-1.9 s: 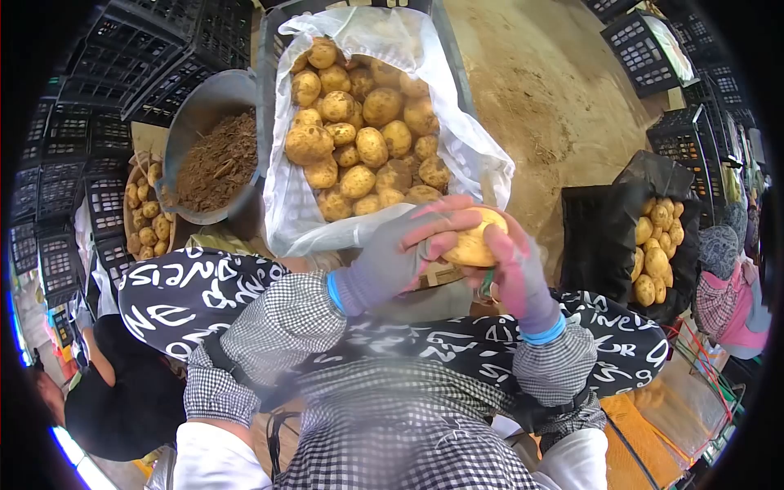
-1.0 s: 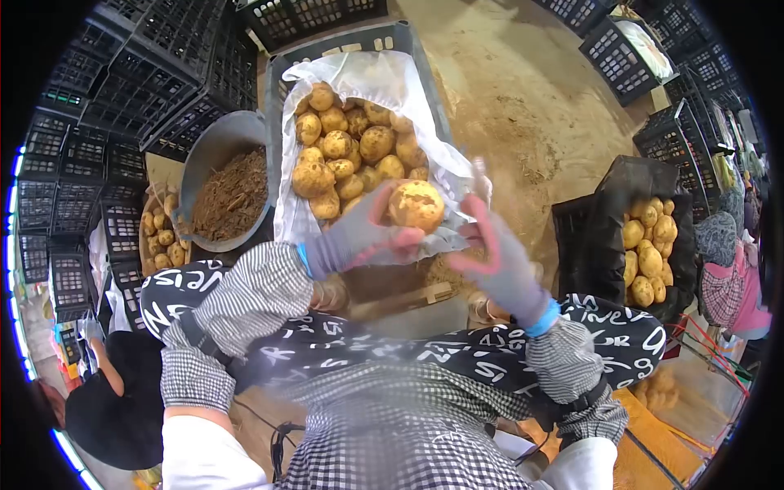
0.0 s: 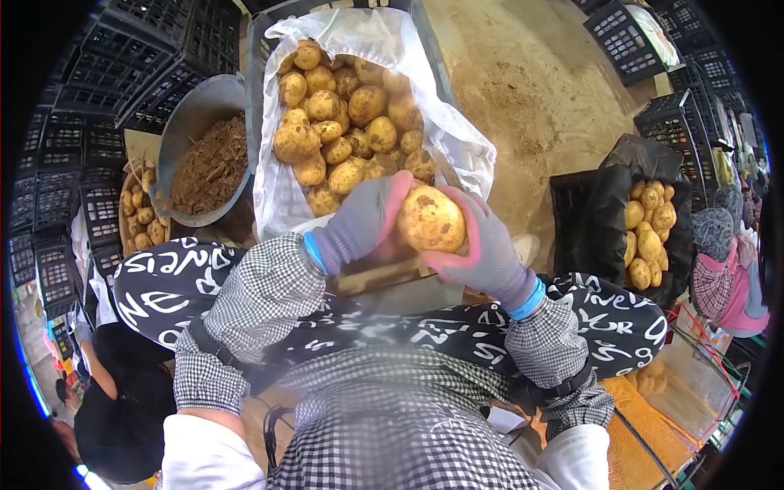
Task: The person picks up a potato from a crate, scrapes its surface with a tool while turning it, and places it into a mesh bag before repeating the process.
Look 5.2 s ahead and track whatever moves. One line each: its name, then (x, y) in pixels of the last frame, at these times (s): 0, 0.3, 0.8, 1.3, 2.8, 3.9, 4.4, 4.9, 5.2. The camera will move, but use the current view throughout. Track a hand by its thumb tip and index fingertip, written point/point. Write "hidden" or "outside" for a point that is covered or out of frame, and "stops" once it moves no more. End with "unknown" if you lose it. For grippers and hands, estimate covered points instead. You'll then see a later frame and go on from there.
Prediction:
yellow potato with dirt specks: (431, 220) (436, 234) (446, 205) (431, 205) (576, 171) hidden hidden hidden hidden
oval pale yellow potato: hidden hidden hidden hidden hidden (426, 200) (444, 199) (441, 213) (453, 211)
left hand: (420, 182)/(421, 198) (424, 197)/(436, 191) (428, 208)/(426, 176) (436, 213)/(431, 181) (339, 124)/(344, 122) (438, 225)/(426, 166) (433, 233)/(435, 166) (424, 234)/(434, 175) (436, 241)/(445, 170)
right hand: (426, 255)/(442, 189) (445, 232)/(451, 190) (439, 237)/(460, 173) (443, 239)/(452, 179) (588, 195)/(585, 166) (439, 224)/(452, 173) (447, 232)/(471, 172) (440, 247)/(469, 177) (474, 226)/(467, 178)

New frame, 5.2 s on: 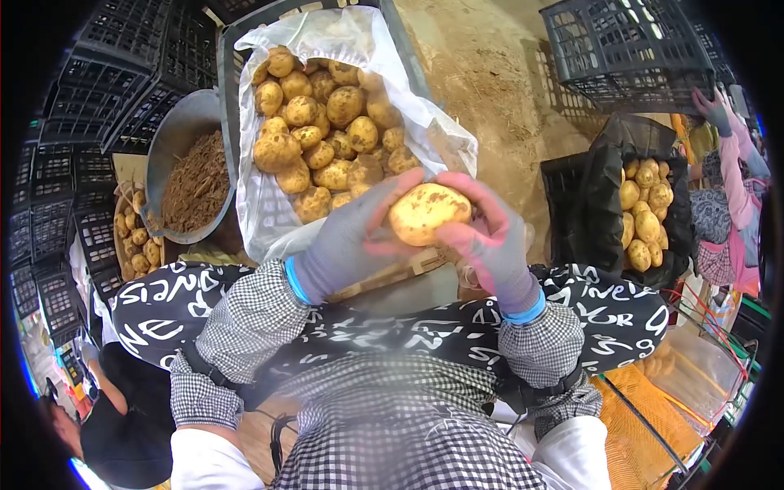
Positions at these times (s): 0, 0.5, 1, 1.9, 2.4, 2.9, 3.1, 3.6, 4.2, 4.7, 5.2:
oval pale yellow potato: (430, 214) (418, 223) (415, 215) (419, 216) (422, 208) (393, 175) (392, 174) (397, 179) (397, 180) (397, 181) (409, 191)
scraping knife with green cord: (451, 162) hidden hidden hidden (471, 154) (441, 206) (438, 207) (440, 207) (439, 210) (438, 209) (481, 151)
left hand: (416, 246)/(419, 172) (406, 227)/(405, 181) (407, 210)/(416, 193) (387, 184)/(431, 212) (413, 210)/(416, 184) (390, 199)/(381, 151) (388, 201)/(377, 148) (394, 202)/(382, 149) (394, 204)/(382, 151) (395, 203)/(382, 153) (402, 213)/(398, 159)
right hand: (450, 230)/(443, 178) (450, 205)/(421, 203) (432, 219)/(420, 186) (449, 210)/(434, 198) (474, 194)/(465, 172) (464, 213)/(450, 196) (463, 212)/(448, 198) (464, 220)/(451, 201) (463, 222)/(455, 201) (463, 221)/(454, 201) (502, 182)/(488, 159)

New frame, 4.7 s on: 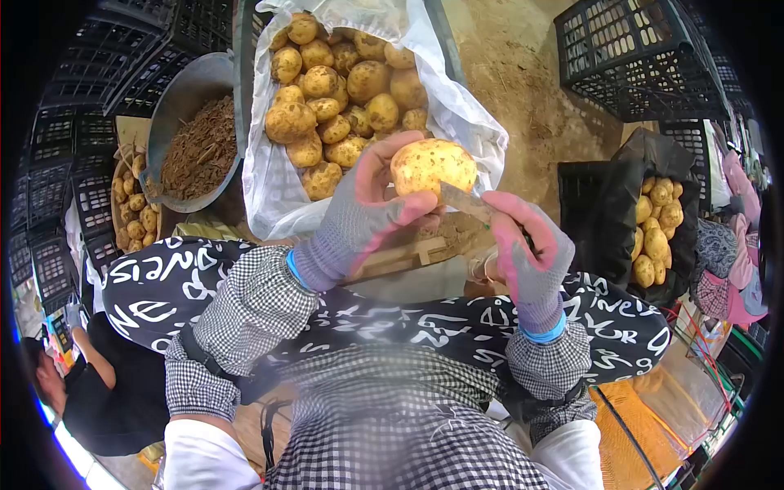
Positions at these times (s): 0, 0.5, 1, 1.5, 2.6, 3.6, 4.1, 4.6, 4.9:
oval pale yellow potato: (432, 170) (448, 184) (447, 206) (517, 194) hidden hidden hidden hidden hidden
large potato with mud patches: (289, 122) (289, 122) (289, 122) (289, 122) (425, 175) (421, 186) (413, 185) (433, 200) (436, 192)
scraping knife with green cord: (473, 206) (523, 151) (489, 158) hidden hidden hidden hidden (451, 131) (461, 131)
left hand: (432, 195)/(416, 136) (445, 210)/(434, 146) (447, 249)/(455, 171) (419, 191)/(418, 134) (425, 140)/(483, 182) (388, 145)/(445, 160) (375, 153)/(428, 161) (415, 175)/(436, 161) (422, 186)/(426, 153)
right hand: (498, 223)/(491, 200) (541, 187)/(528, 159) (473, 221)/(466, 185) (545, 186)/(505, 174) (663, 470)/(683, 465) (444, 177)/(447, 150) (469, 165)/(455, 153) (442, 216)/(431, 157) (436, 220)/(445, 158)

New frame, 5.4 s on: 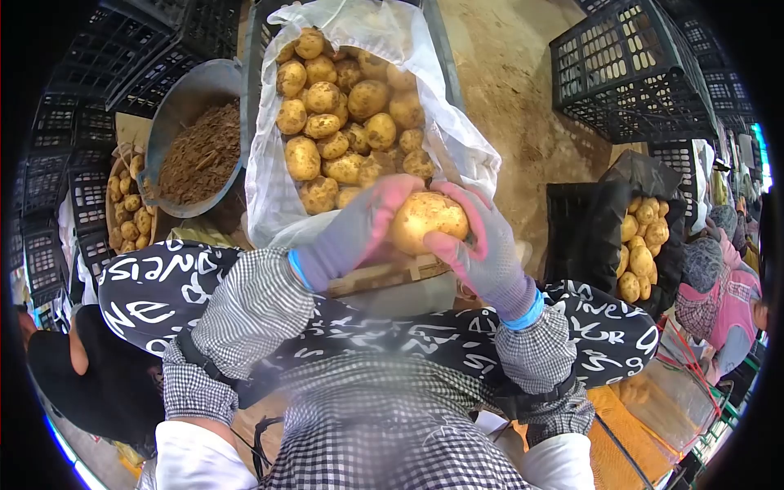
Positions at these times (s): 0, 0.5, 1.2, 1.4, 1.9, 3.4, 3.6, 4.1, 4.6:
large potato with mud patches: (429, 222) (436, 196) (434, 215) (424, 208) (403, 197) (407, 199) (407, 193) (405, 184) (416, 202)
scraping knife with green cord: (466, 149) (472, 145) (441, 153) (433, 156) (477, 154) (420, 206) (415, 209) (452, 181) (433, 199)
left hand: (414, 188)/(429, 198) (435, 238)/(419, 159) (438, 260)/(426, 170) (421, 219)/(413, 167) (387, 171)/(418, 169) (380, 174)/(419, 176) (375, 172)/(412, 173) (423, 208)/(406, 159) (429, 230)/(421, 171)
right hand: (420, 244)/(441, 187) (447, 221)/(458, 171) (456, 208)/(459, 172) (436, 230)/(444, 175) (482, 198)/(502, 158) (420, 236)/(422, 200) (420, 240)/(418, 201) (460, 209)/(458, 174) (443, 229)/(435, 190)

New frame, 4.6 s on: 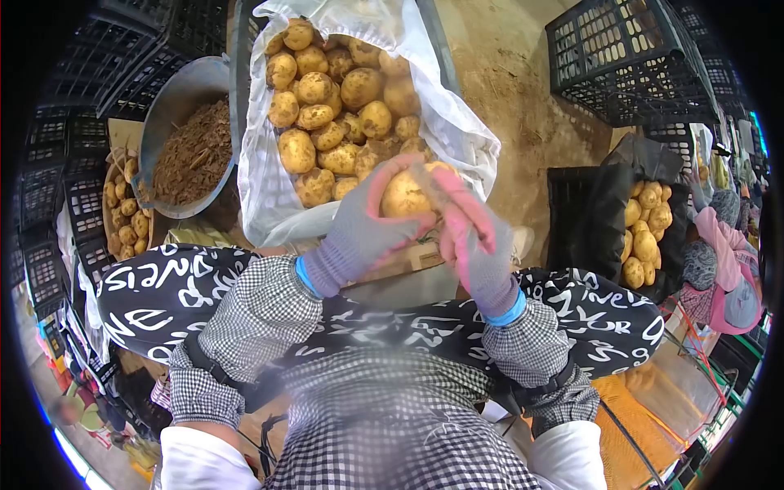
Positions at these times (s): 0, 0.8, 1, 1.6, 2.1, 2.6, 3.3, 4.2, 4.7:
large potato with mud patches: (413, 194) (441, 192) (438, 197) (684, 225) hidden hidden hidden hidden hidden
large oblong yellow potato: (296, 151) (296, 151) (296, 151) (309, 154) (327, 161) (347, 168) (438, 209) (462, 211) (454, 212)
scraping knife with green cord: (431, 189) (484, 138) (480, 141) hidden hidden (598, 155) hidden hidden (485, 159)
left hand: (428, 222)/(418, 160) (440, 231)/(416, 147) (426, 213)/(412, 149) (307, 170)/(312, 142) (312, 180)/(309, 144) (357, 166)/(337, 137) (413, 183)/(410, 164) (425, 188)/(431, 170) (451, 253)/(440, 180)
right hand: (443, 220)/(433, 179) (463, 227)/(457, 152) (435, 238)/(450, 156) (699, 233)/(693, 215) (697, 225)/(692, 197) (567, 190)/(562, 160) (449, 248)/(449, 175) (499, 194)/(457, 188) (462, 221)/(467, 181)

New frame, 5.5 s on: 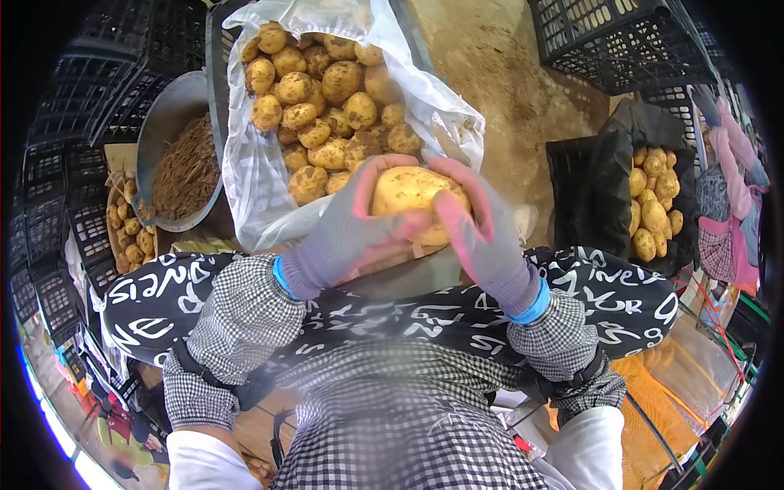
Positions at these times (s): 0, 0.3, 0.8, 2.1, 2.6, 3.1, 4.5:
large oblong yellow potato: (419, 202) (408, 207) (417, 215) (569, 127) (738, 283) (742, 352) hidden
left hand: (426, 215)/(418, 170) (368, 166)/(401, 172) (384, 179)/(405, 179) (303, 114)/(294, 100) (291, 151)/(292, 139) (379, 107)/(372, 104) (416, 203)/(407, 135)
right hand: (439, 202)/(440, 167) (414, 227)/(427, 164) (442, 192)/(430, 175) (607, 145)/(575, 110) (739, 306)/(740, 268) (741, 380)/(749, 352) (461, 157)/(430, 150)

